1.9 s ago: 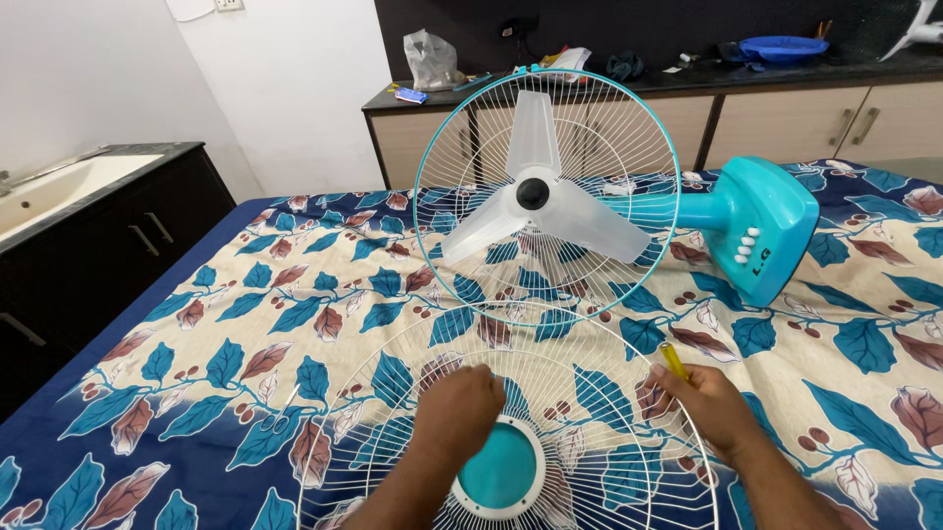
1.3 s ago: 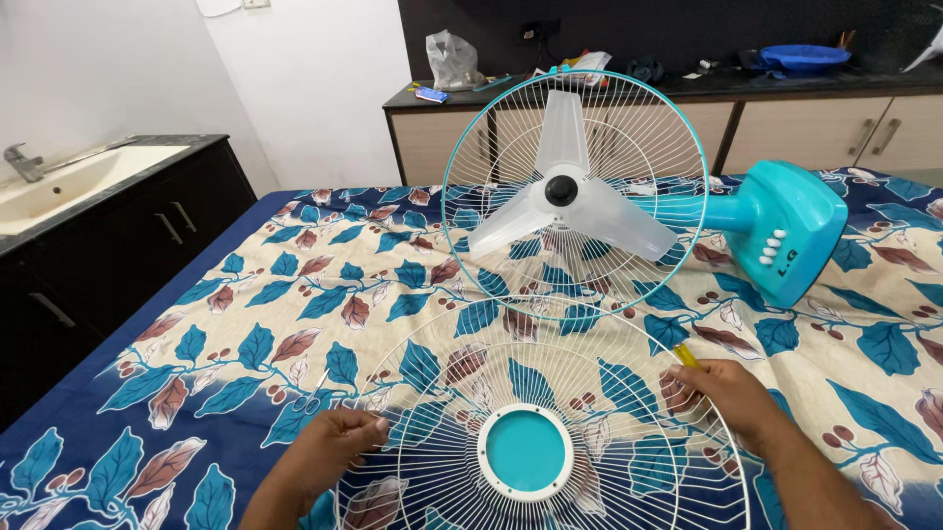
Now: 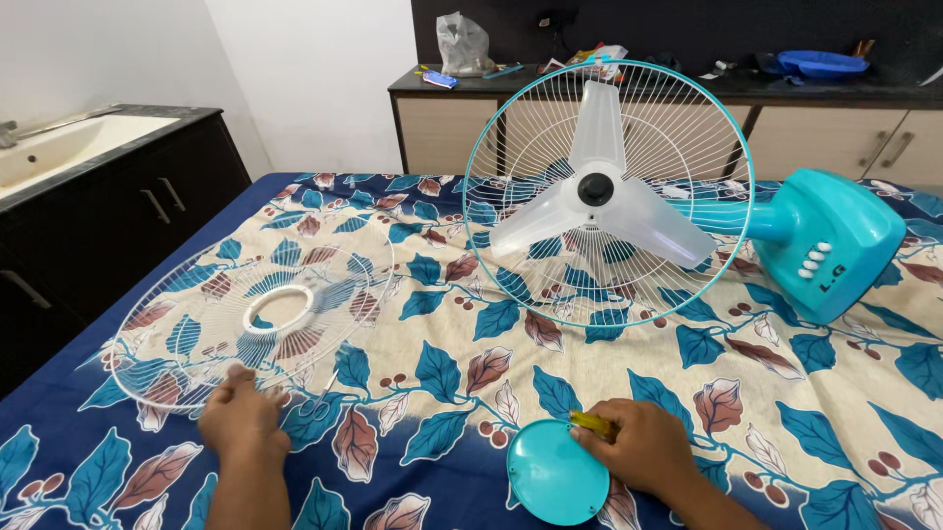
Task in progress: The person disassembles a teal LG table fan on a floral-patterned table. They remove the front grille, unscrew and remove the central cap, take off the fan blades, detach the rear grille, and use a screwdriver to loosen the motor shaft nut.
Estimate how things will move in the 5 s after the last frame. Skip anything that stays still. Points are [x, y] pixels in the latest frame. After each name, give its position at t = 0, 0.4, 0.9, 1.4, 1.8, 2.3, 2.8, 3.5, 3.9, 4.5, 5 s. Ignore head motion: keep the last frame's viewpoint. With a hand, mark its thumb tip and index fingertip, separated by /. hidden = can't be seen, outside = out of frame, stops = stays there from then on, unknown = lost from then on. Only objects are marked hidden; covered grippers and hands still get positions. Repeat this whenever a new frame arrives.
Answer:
round teal grille cap: [557, 471] [557, 471] [556, 472] [509, 400] [337, 322] [280, 296] stops
yellow-handled screwdriver: [592, 423] [591, 423] [591, 417] [600, 411] [593, 420] [560, 439] [359, 388] [280, 417] stops
left hand: [240, 364]/[254, 373] [337, 378]/[341, 394] [512, 427]/[505, 428] [456, 389]/[452, 403] [370, 361]/[387, 375] [556, 441]/[540, 417] [356, 404]/[344, 404] [279, 451]/[264, 425] [303, 453]/[300, 434] [430, 355]/[430, 341] [465, 349]/[492, 347]
right hand: [573, 435]/[586, 425] [577, 429]/[584, 419] [581, 424]/[583, 415] [582, 413]/[589, 415] [575, 423]/[584, 414] [579, 452]/[569, 431] [590, 405]/[605, 385] [585, 415]/[600, 405] [585, 415]/[599, 406] [664, 343]/[656, 345] [644, 305]/[631, 310]

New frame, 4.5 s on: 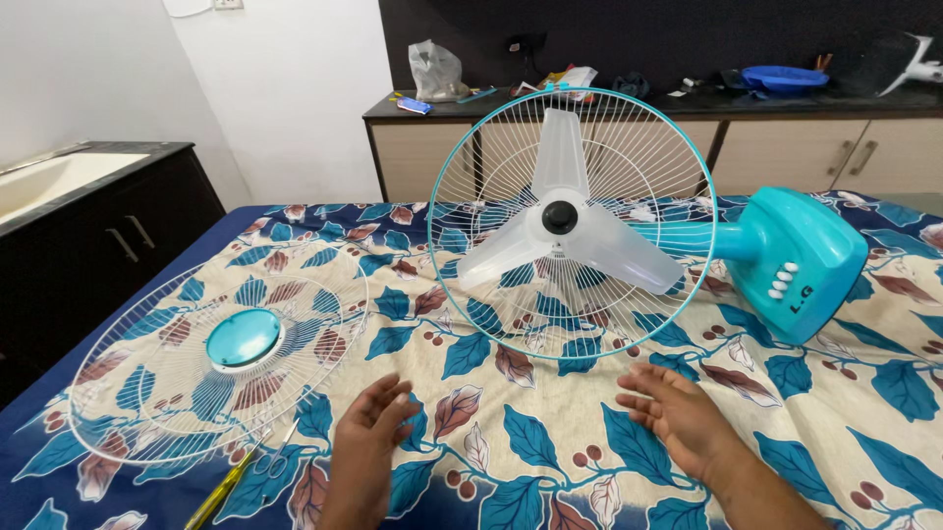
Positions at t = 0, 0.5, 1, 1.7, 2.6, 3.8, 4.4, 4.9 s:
teal table fan with rear grille: [678, 238] [674, 231] [687, 234] [725, 275] [708, 281] stops
black blade-locking knob: [558, 216] [560, 215] [569, 216] [598, 313] [609, 322] [595, 316] stops
translucent three-blade propeller: [558, 225] [560, 220] [570, 219] [604, 308] [621, 328] [595, 313] [602, 304] [600, 303]
left hand: [398, 399]/[399, 382] [439, 387]/[469, 381] [431, 387]/[468, 381] [393, 390]/[464, 368] [539, 462]/[490, 405] [511, 445]/[487, 393] [507, 459]/[488, 389] [535, 477]/[488, 391]
right hand: [642, 372]/[635, 373] [622, 330]/[609, 336] [640, 348]/[633, 329] [714, 451]/[700, 423] [621, 367]/[646, 327] [575, 338]/[624, 321] [583, 311]/[623, 332] [582, 318]/[622, 331]

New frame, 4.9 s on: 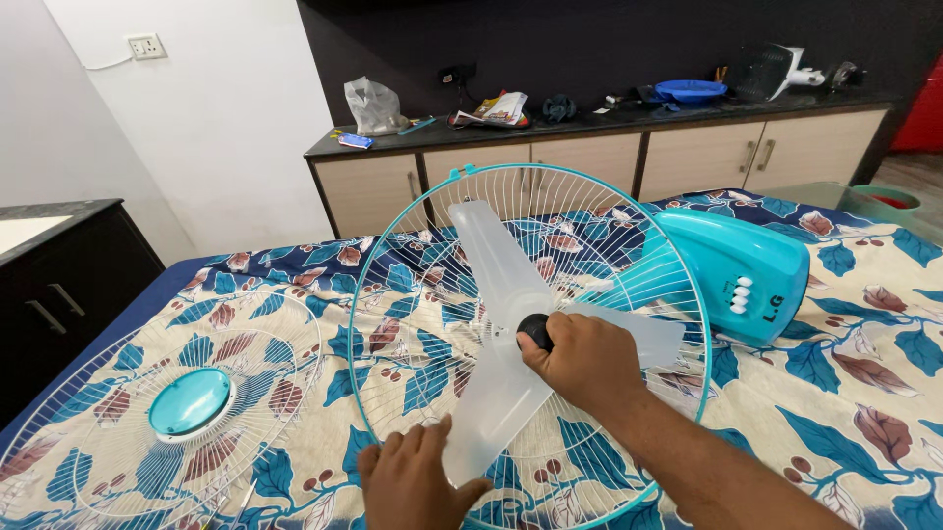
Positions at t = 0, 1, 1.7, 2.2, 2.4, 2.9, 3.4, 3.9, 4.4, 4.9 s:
black blade-locking knob: [535, 331] [533, 334] [525, 343] [529, 341] [528, 341] [526, 339] [527, 341] [525, 337] [527, 338] [539, 370]
left hand: [494, 496]/[444, 419] [453, 420]/[389, 357] [511, 402]/[499, 384] [545, 430]/[547, 442] [547, 433]/[547, 448] [547, 436]/[546, 443] [548, 436]/[547, 443] [549, 437]/[549, 439] [548, 436]/[546, 437] [523, 423]/[516, 414]
right hand: [521, 340]/[558, 347] [532, 355]/[523, 326] [536, 360]/[530, 328] [530, 366]/[550, 338] [524, 385]/[547, 324] [523, 382]/[550, 364] [532, 385]/[564, 333] [526, 381]/[576, 385] [530, 377]/[562, 326] [520, 391]/[533, 354]

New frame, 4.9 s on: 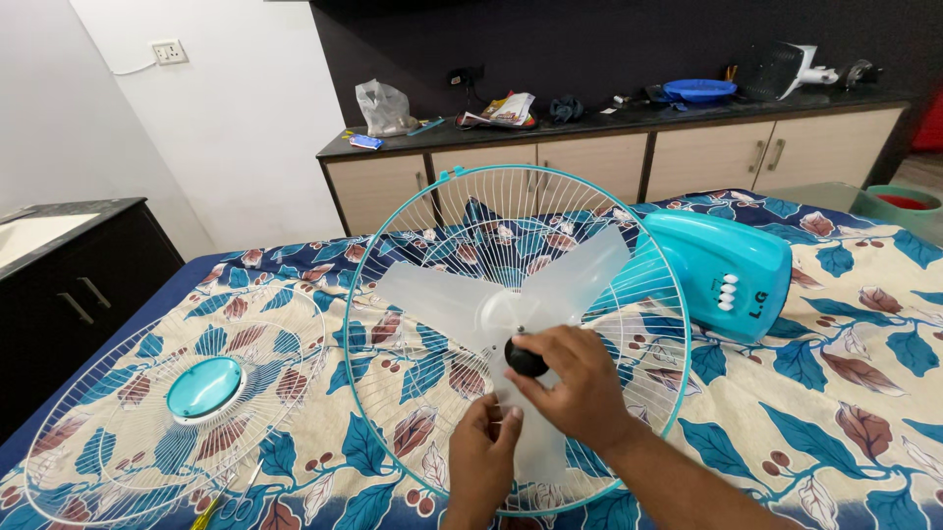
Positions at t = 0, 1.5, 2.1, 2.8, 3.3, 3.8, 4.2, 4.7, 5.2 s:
black blade-locking knob: [526, 355] [306, 484] [295, 482] stops
translucent three-blade propeller: [517, 322] [520, 327] [520, 327] [520, 321] [517, 322] [520, 320] [518, 323] [536, 325] [503, 383]
left hand: [515, 409]/[509, 401] [321, 471]/[310, 464] [491, 412]/[462, 385] [518, 435]/[496, 392] [530, 434]/[515, 402] [421, 426]/[365, 416] [416, 438]/[403, 422] [407, 438]/[403, 420] [391, 443]/[361, 433]
right hand: [509, 375]/[521, 340] [523, 448]/[554, 391] [561, 412]/[594, 369] [517, 386]/[525, 321] [517, 394]/[549, 321] [533, 331]/[535, 334] [530, 328]/[527, 323] [553, 332]/[540, 326] [538, 406]/[531, 367]

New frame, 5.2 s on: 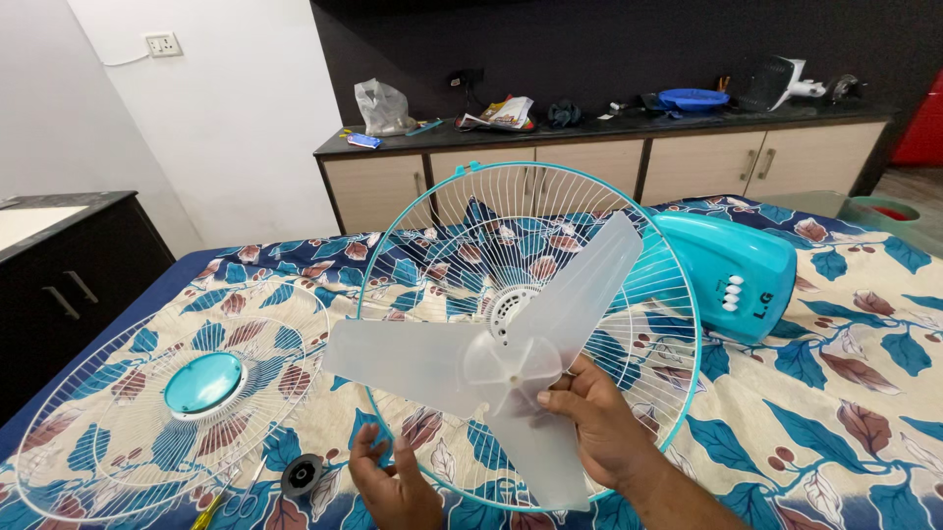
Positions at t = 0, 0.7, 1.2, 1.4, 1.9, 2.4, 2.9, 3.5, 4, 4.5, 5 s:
teal table fan with rear grille: [641, 283] [641, 283] [641, 283] [641, 283] [641, 283] [641, 283] [641, 283] [641, 283] [622, 287] stops
translucent three-blade propeller: [513, 375] [340, 433] outside outside outside outside [48, 496] stops
left hand: [398, 436]/[367, 426] outside/[404, 509] outside outside outside outside outside [403, 442]/[355, 428] [440, 449]/[398, 402] [438, 458]/[401, 399] [436, 462]/[403, 402]
right hand: [546, 399]/[538, 361] [402, 450]/[395, 412] outside outside/[326, 479] outside/[339, 486] outside/[335, 498] outside/[329, 516] [467, 454]/[473, 441] [521, 357]/[552, 311] [501, 339]/[529, 305] [514, 342]/[519, 305]

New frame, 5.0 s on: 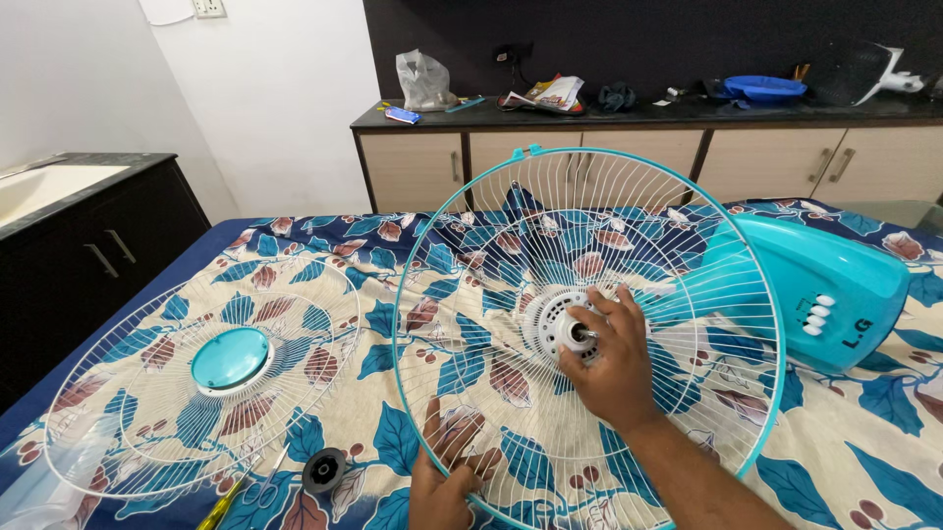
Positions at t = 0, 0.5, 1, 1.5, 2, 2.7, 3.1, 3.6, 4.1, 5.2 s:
left hand: [468, 476]/[434, 403] [472, 465]/[435, 405] [472, 473]/[450, 410] stops
right hand: [562, 351]/[573, 311] [577, 360]/[609, 323] [584, 359]/[604, 323] [572, 357]/[600, 319] [561, 353]/[585, 316] [563, 361]/[608, 319] [569, 360]/[569, 321] [606, 356]/[607, 322] [563, 360]/[598, 325] [569, 361]/[594, 323]

